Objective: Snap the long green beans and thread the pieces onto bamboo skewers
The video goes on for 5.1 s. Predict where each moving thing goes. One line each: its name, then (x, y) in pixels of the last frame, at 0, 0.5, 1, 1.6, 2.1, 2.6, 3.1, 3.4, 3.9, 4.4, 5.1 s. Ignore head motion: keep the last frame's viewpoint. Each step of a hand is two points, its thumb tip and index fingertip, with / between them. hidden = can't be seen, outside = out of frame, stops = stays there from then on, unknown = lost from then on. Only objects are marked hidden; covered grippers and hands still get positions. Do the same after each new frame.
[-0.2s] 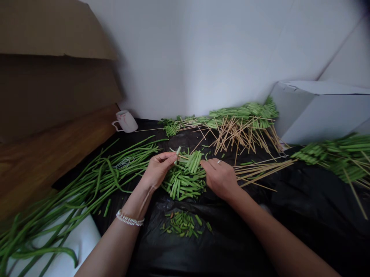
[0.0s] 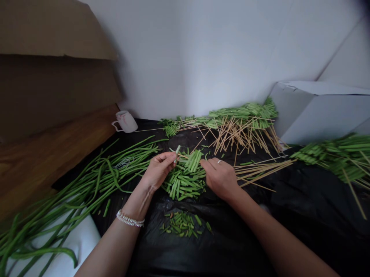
pale green bean piece: (177, 152) (178, 153) (180, 154) (186, 157) (192, 153) (190, 156) (189, 156) (188, 157) stops
left hand: (177, 156)/(177, 156) (178, 158)/(178, 158) (180, 158)/(179, 159) (188, 164)/(185, 163) (178, 158)/(178, 158) (178, 167)/(179, 166) (174, 153)/(174, 151) (175, 154)/(174, 151) (175, 154)/(174, 151) (177, 155)/(176, 153) (179, 156)/(178, 155)

